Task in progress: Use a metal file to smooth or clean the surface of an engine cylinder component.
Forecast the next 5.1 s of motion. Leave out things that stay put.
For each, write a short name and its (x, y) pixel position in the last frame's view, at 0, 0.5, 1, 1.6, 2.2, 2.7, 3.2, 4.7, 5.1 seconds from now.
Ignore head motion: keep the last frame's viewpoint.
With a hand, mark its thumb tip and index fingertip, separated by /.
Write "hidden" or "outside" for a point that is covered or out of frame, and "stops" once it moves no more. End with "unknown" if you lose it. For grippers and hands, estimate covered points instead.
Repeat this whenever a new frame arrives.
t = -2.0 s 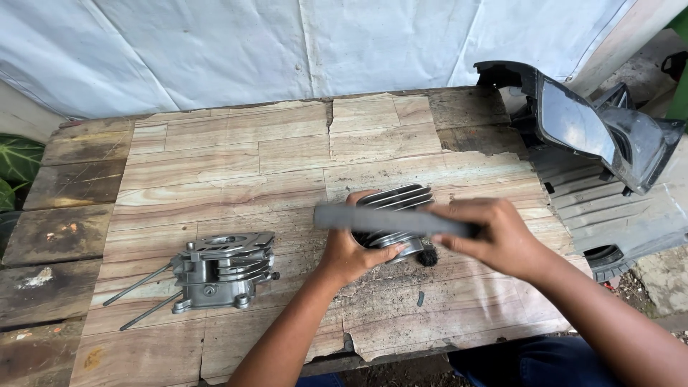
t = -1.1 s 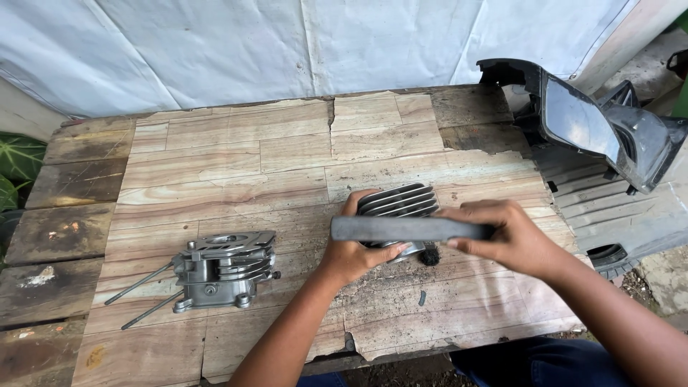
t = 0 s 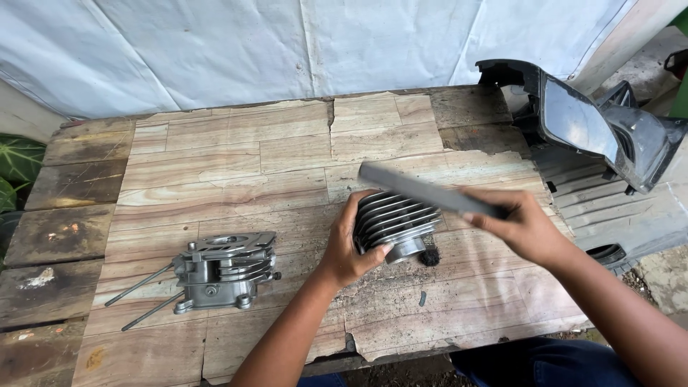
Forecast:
dark grey wire brush: (432, 193) (435, 181) (431, 195) (441, 186) (450, 200) (435, 187) (419, 206) (396, 204) (416, 196)
left hand: (388, 250)/(386, 198) (403, 250)/(384, 196) (402, 249)/(384, 196) (403, 250)/(385, 197) (403, 250)/(385, 197) (404, 250)/(384, 196) (402, 250)/(384, 203) (403, 247)/(383, 212) (409, 248)/(385, 202)
right hand: (467, 218)/(457, 192) (466, 211)/(462, 184) (468, 220)/(457, 190) (474, 213)/(466, 182) (487, 225)/(471, 196) (471, 218)/(464, 186) (460, 227)/(447, 199) (434, 227)/(425, 201) (450, 225)/(442, 197)

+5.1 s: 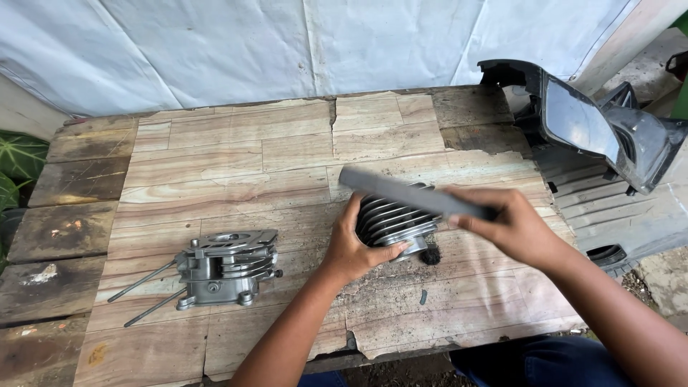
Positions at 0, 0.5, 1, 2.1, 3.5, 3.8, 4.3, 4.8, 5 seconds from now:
dark grey wire brush: (417, 196) (428, 203) (429, 216) (435, 213) (444, 166) (424, 199) (428, 203) (430, 188) (425, 212)
right hand: (450, 225)/(443, 197) (469, 223)/(454, 195) (469, 235)/(451, 211) (475, 233)/(458, 207) (471, 198)/(475, 169) (477, 215)/(458, 210) (466, 219)/(464, 215) (466, 216)/(460, 184) (467, 230)/(453, 200)

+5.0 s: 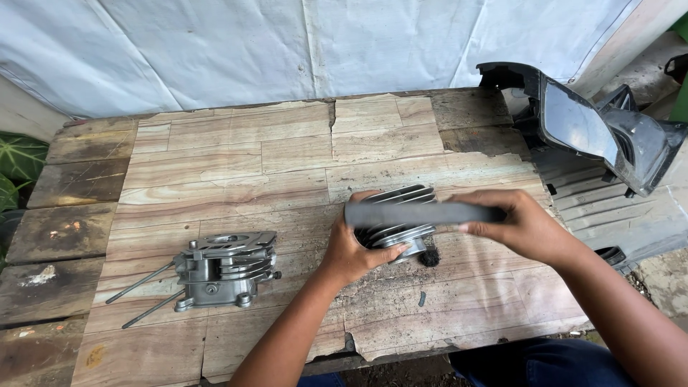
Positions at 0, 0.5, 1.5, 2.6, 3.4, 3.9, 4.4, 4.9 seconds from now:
dark grey wire brush: (424, 214) (422, 223) (419, 200) (424, 190) (440, 207) (440, 215) (437, 224) (426, 217)
right hand: (466, 232)/(451, 202) (466, 240)/(447, 212) (457, 227)/(446, 195) (461, 220)/(455, 186) (477, 228)/(465, 196) (478, 233)/(461, 203) (476, 245)/(457, 213) (466, 238)/(449, 207)

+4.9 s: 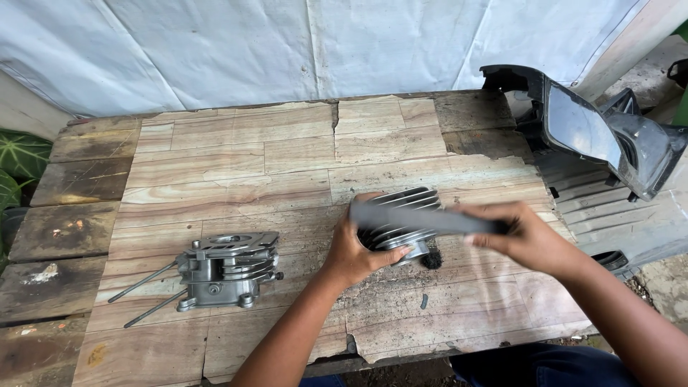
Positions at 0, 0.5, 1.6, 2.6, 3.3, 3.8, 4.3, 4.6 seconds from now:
dark grey wire brush: (429, 220) (426, 196) (446, 193) (433, 199) (433, 209) (423, 225) (425, 224) (439, 192)
right hand: (469, 241)/(452, 210) (462, 228)/(457, 193) (479, 217)/(472, 184) (474, 216)/(460, 211) (470, 230)/(455, 199) (462, 242)/(442, 213) (464, 239)/(446, 211) (473, 218)/(464, 186)

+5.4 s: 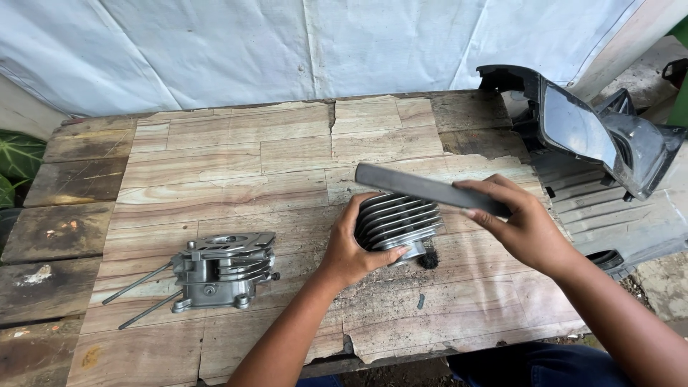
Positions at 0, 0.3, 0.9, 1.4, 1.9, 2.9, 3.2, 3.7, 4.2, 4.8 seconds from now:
dark grey wire brush: (432, 191) (432, 192) (401, 229) (414, 180) (432, 219) (454, 189) (446, 206) (429, 225) (422, 221) (423, 208)
right hand: (469, 217)/(458, 186) (469, 218)/(456, 185) (440, 238)/(423, 210) (447, 205)/(438, 175) (471, 239)/(454, 211) (488, 219)/(474, 189) (480, 226)/(464, 195) (469, 245)/(447, 212) (463, 240)/(441, 208) (461, 250)/(443, 202)

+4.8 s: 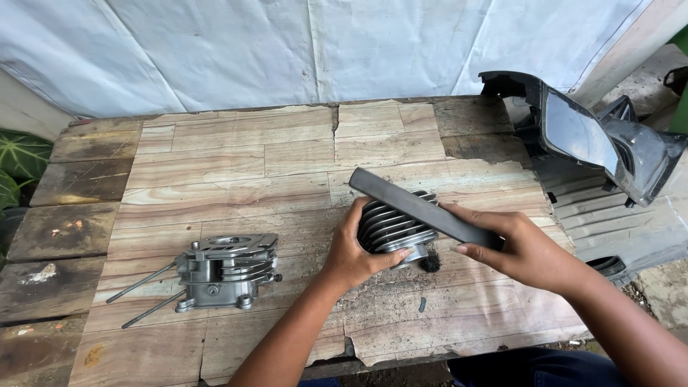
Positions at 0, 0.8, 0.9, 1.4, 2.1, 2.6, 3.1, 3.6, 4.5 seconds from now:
dark grey wire brush: (425, 212) (420, 227) (430, 202) (438, 197) (422, 231) (450, 186) (417, 229) (430, 232) (437, 198)
left hand: (407, 253)/(389, 202) (416, 249)/(386, 206) (418, 249)/(386, 201) (419, 251)/(384, 203) (418, 253)/(385, 210) (417, 250)/(383, 205) (424, 251)/(390, 202) (436, 258)/(401, 196) (408, 259)/(392, 200)
right hand: (462, 254)/(444, 206) (451, 259)/(433, 228) (454, 238)/(439, 206) (456, 227)/(451, 196) (453, 262)/(440, 237) (470, 230)/(463, 185) (443, 245)/(419, 210) (448, 243)/(428, 217) (442, 210)/(426, 190)

